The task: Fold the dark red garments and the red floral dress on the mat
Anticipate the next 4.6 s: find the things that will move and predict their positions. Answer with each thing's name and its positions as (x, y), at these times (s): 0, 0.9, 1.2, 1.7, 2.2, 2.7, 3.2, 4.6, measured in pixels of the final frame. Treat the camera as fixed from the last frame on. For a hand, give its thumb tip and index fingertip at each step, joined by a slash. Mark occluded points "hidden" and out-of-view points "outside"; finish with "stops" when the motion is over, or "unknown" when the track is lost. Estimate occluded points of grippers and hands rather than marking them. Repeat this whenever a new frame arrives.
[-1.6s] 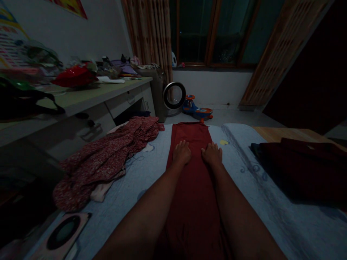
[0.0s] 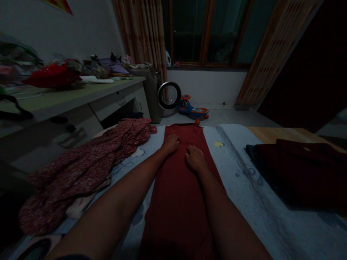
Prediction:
left hand: (178, 141)/(180, 140) (182, 138)/(177, 133) (186, 151)/(183, 144) (191, 162)/(186, 151) stops
right hand: (187, 153)/(186, 148) (191, 153)/(189, 152) (193, 152)/(190, 151) (193, 153)/(197, 145) (185, 147)/(184, 142) (185, 141)/(188, 135) (188, 139)/(190, 134) (190, 142)/(189, 142)

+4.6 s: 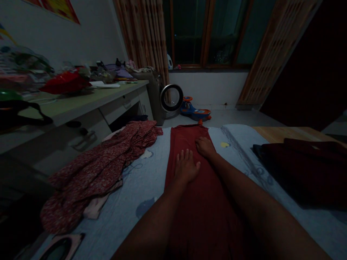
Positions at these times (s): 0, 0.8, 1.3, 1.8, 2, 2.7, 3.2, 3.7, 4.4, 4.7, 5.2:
left hand: (199, 162)/(191, 151) (199, 162)/(191, 151) (199, 162)/(191, 151) (199, 162)/(191, 152) (199, 162)/(191, 151) (199, 163)/(191, 151) (199, 162)/(188, 151) (198, 162)/(184, 151) stops
right hand: (197, 143)/(195, 143) (198, 142)/(194, 142) (195, 142)/(194, 136) (195, 144)/(192, 140) (194, 142)/(192, 137) (195, 138)/(199, 133) (190, 150)/(185, 145) (184, 145)/(179, 140) (182, 140)/(181, 136) (188, 145)/(185, 140) (195, 153)/(191, 147)

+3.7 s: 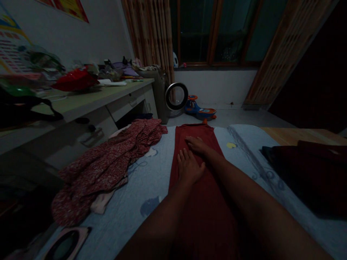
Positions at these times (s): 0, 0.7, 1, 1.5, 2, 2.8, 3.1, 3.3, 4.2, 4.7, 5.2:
left hand: (204, 162)/(189, 151) (203, 162)/(189, 153) (202, 160)/(190, 153) (200, 161)/(190, 152) (200, 161)/(191, 151) (200, 160)/(191, 152) (199, 160)/(197, 152) (199, 167)/(200, 163) (207, 218)/(198, 192) (203, 215)/(195, 191) (206, 226)/(204, 204)
right hand: (189, 144)/(184, 138) (187, 139)/(185, 135) (194, 145)/(190, 139) (200, 153)/(196, 147) (207, 161)/(206, 152) (206, 186)/(206, 170) (211, 186)/(212, 171) (210, 186)/(211, 171) (214, 185)/(213, 173) (204, 206)/(203, 185) (223, 213)/(220, 189)

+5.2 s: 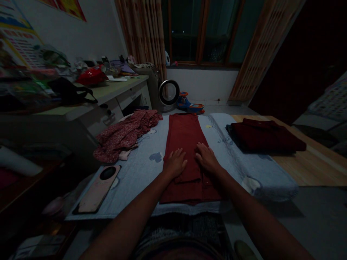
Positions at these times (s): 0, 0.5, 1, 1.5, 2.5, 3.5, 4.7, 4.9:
dark red long-sleeved shirt: (186, 148) (186, 148) (186, 148) (187, 148) (188, 149) (188, 146) (188, 136) (188, 136)
left hand: (187, 161)/(187, 153) (192, 172)/(191, 159) (194, 179)/(196, 176) (195, 193)/(199, 189) (191, 191)/(197, 181) unknown
right hand: (196, 155)/(196, 146) (198, 163)/(197, 154) (200, 169)/(195, 161) (200, 191)/(195, 182) (200, 195)/(194, 181) (200, 183)/(191, 178) (198, 135)/(192, 132) (195, 127)/(191, 125)

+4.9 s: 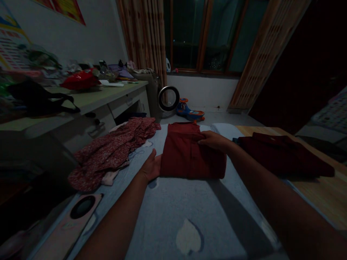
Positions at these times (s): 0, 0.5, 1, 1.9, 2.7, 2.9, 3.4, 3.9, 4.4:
left hand: (160, 150)/(175, 155) (172, 159)/(174, 153) (169, 158)/(169, 153) (166, 162)/(163, 155) (168, 163)/(169, 155) (187, 162)/(190, 155) (193, 167)/(192, 156) (193, 167)/(190, 155) (180, 161)/(176, 152)
right hand: (200, 144)/(194, 141) (191, 142)/(192, 138) (183, 156)/(183, 148) (214, 160)/(213, 162) (216, 161)/(216, 158) (208, 155)/(205, 150) (195, 161)/(197, 152) (192, 152)/(189, 145) (189, 154)/(188, 146)

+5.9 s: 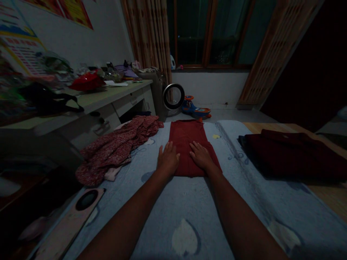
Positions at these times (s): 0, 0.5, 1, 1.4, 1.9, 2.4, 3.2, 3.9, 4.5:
left hand: (179, 154)/(178, 148) (190, 151)/(191, 144) (191, 153)/(191, 145) (191, 153)/(192, 145) (190, 153)/(192, 145) (190, 153)/(193, 145) (196, 162)/(198, 156) (195, 173)/(197, 164) (195, 172)/(196, 166)
right hand: (190, 152)/(190, 144) (193, 151)/(192, 144) (195, 149)/(200, 144) (204, 148)/(207, 142) (196, 152)/(198, 146) (202, 152)/(202, 146) (206, 166)/(207, 164) (206, 173)/(202, 165) (214, 174)/(210, 163)

